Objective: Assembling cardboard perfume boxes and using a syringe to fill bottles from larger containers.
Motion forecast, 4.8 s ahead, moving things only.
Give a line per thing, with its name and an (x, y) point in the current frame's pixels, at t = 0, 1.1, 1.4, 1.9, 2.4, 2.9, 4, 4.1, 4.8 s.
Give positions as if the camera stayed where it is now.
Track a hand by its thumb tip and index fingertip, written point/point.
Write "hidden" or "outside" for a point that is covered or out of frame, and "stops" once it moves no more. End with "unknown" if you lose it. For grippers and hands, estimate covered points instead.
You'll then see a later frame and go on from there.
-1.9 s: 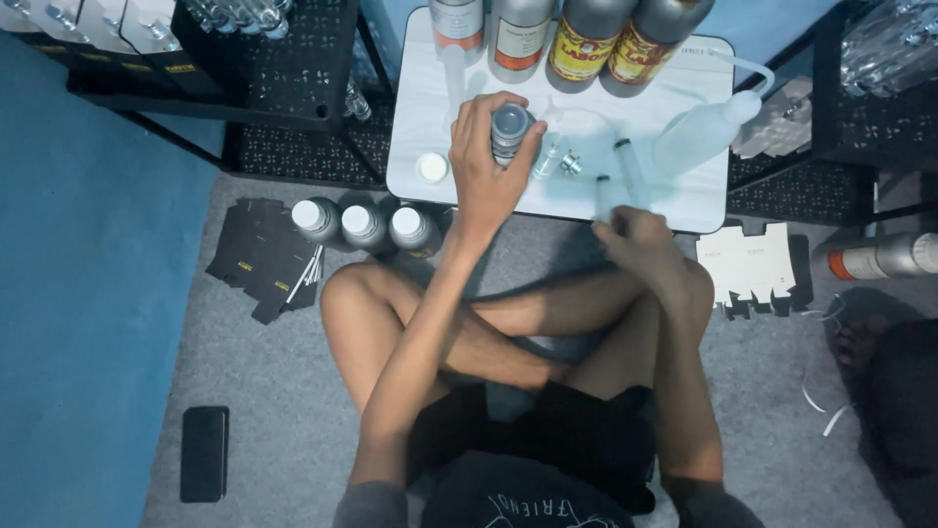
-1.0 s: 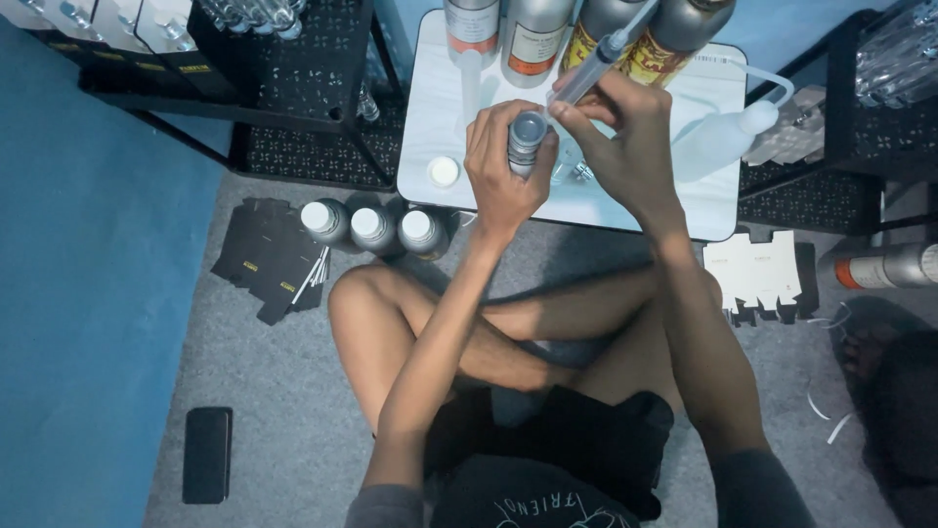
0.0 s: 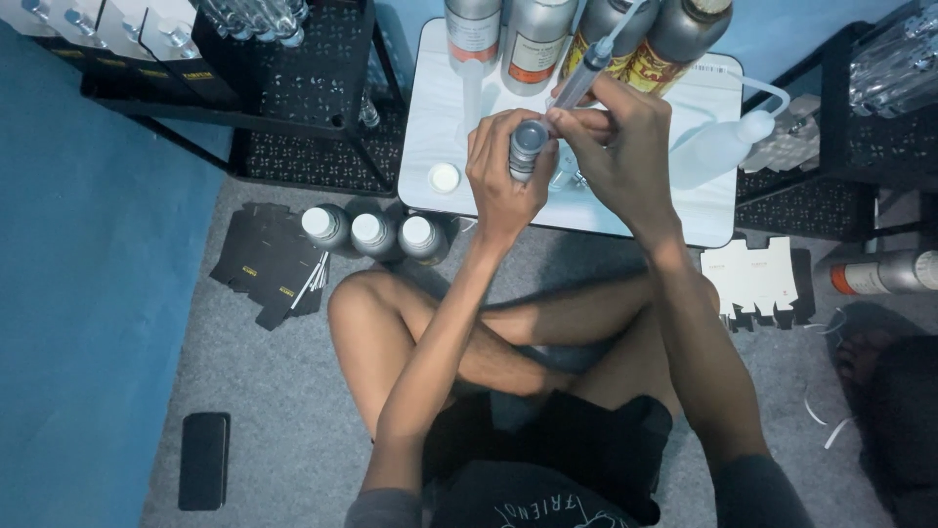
large plastic syringe with tube: (580, 79) (579, 86) (578, 75) (593, 72) (658, 108) (701, 164) (604, 113) (600, 110) (595, 109)
translucent plastic bottle plug: (529, 136) (530, 132) (532, 134) (537, 131) (426, 116) (411, 151) hidden hidden (416, 146)
left hand: (557, 140)/(539, 118) (556, 136)/(539, 111) (556, 138)/(538, 109) (554, 141)/(539, 107) (441, 121)/(432, 85) (409, 167)/(413, 139) (496, 202)/(436, 149) (525, 198)/(459, 121) (555, 189)/(517, 128)
right hand: (552, 112)/(556, 104) (549, 120)/(551, 102) (549, 116)/(549, 98) (559, 107)/(558, 87) (645, 151)/(649, 99) (726, 210)/(702, 154) (637, 92)/(630, 84) (663, 95)/(622, 80) (656, 87)/(602, 88)

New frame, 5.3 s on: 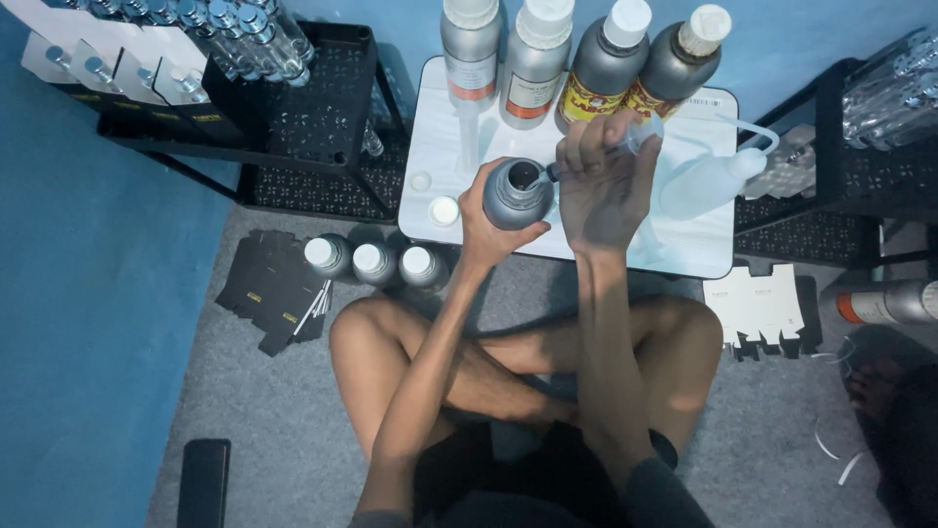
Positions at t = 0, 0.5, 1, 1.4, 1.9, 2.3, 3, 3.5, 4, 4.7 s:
large plastic syringe with tube: (598, 153) (592, 153) (599, 149) (601, 151) (609, 154) (603, 149) (618, 150) (617, 146) (621, 145) (631, 136)
right hand: (666, 135)/(611, 140) (666, 133)/(608, 125) (664, 133)/(597, 133) (663, 135)/(606, 134) (683, 143)/(615, 153) (682, 135)/(614, 153) (699, 140)/(627, 166) (699, 135)/(626, 158) (710, 137)/(628, 165) (756, 126)/(638, 149)

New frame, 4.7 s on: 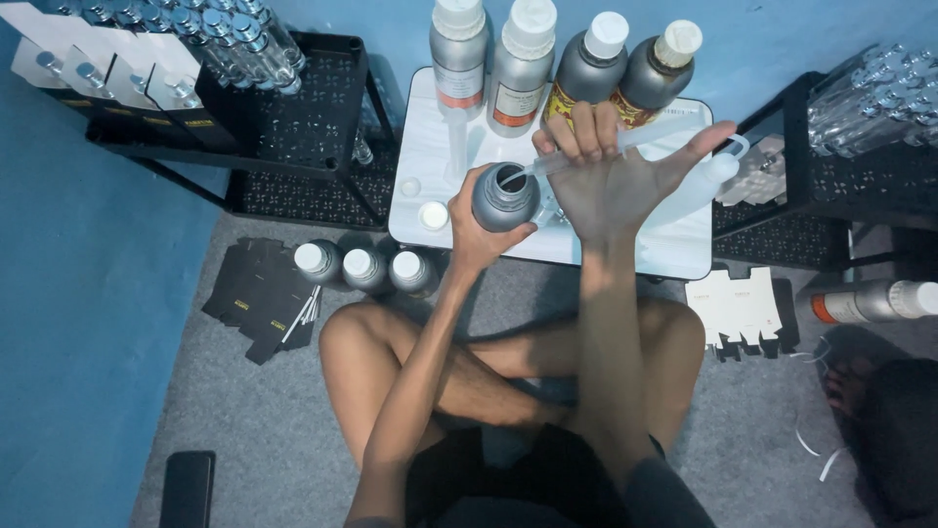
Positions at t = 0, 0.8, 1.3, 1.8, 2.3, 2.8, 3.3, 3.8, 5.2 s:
large plastic syringe with tube: (616, 142) (616, 140) (619, 143) (696, 126) (824, 176) (816, 204) (783, 202) (780, 197) (767, 178)
small clear glass perfume bottle: hidden hidden hidden (555, 213) (555, 213) (555, 213) (555, 213) (575, 243) (574, 241)
left hand: (542, 224)/(505, 171) (543, 224)/(506, 172) (547, 228)/(491, 148) (560, 284)/(520, 261) (607, 268)/(563, 229) (617, 243)/(547, 214) (586, 234)/(546, 214) (587, 253)/(565, 230) (588, 262)/(565, 225)
right hand: (733, 133)/(623, 155) (704, 124)/(616, 155) (731, 139)/(621, 159) (821, 150)/(705, 149) outside/(822, 198) outside/(816, 225) (891, 245)/(786, 220) (892, 234)/(783, 217) (892, 184)/(781, 200)

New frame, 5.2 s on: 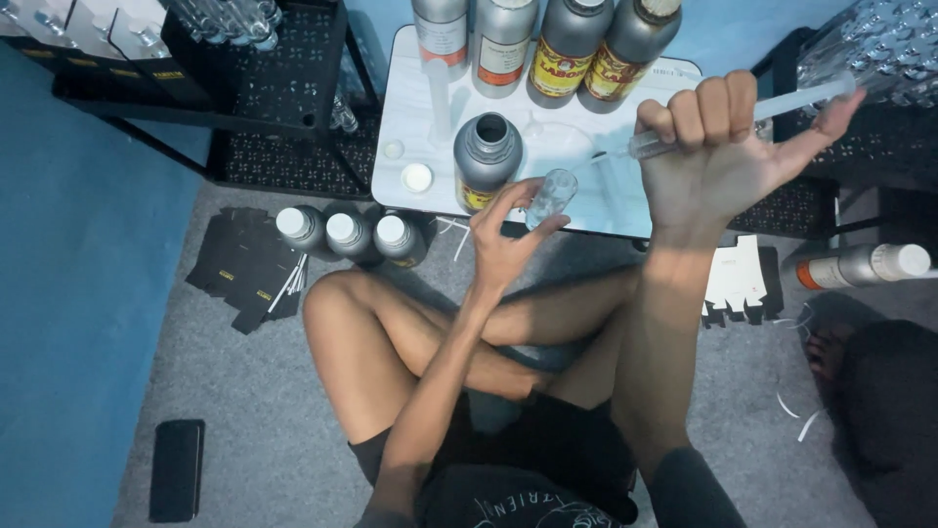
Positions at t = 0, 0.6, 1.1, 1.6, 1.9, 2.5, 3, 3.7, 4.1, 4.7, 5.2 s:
large plastic syringe with tube: (736, 117) (726, 115) (723, 117) (722, 124) (733, 119) (733, 104) (752, 113) (754, 112) (757, 117) (767, 116) (767, 128)
right hand: (859, 116)/(750, 141) (834, 99)/(747, 135) (823, 94)/(760, 133) (818, 95)/(770, 137) (841, 119)/(771, 129) (823, 93)/(756, 111) (852, 112)/(757, 139) (867, 108)/(762, 135) (875, 125)/(763, 146) (903, 127)/(771, 147) (908, 142)/(774, 160)

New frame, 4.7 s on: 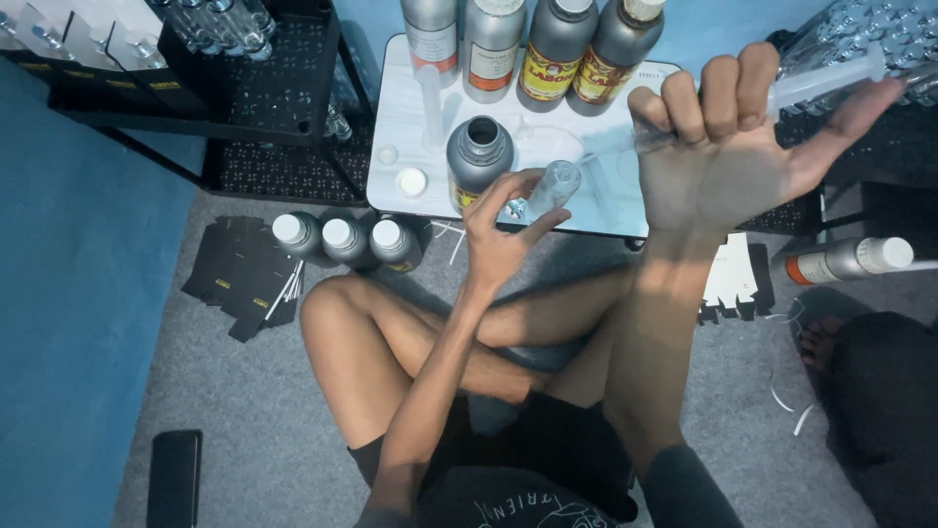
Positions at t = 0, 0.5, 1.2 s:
large plastic syringe with tube: (755, 103) (755, 114) (733, 95)
small clear glass perfume bottle: (553, 189) (556, 191) (533, 199)
left hand: (567, 216)/(545, 176) (567, 218)/(547, 180) (547, 221)/(526, 183)
right hand: (885, 109)/(760, 133) (891, 122)/(764, 146) (854, 101)/(768, 108)

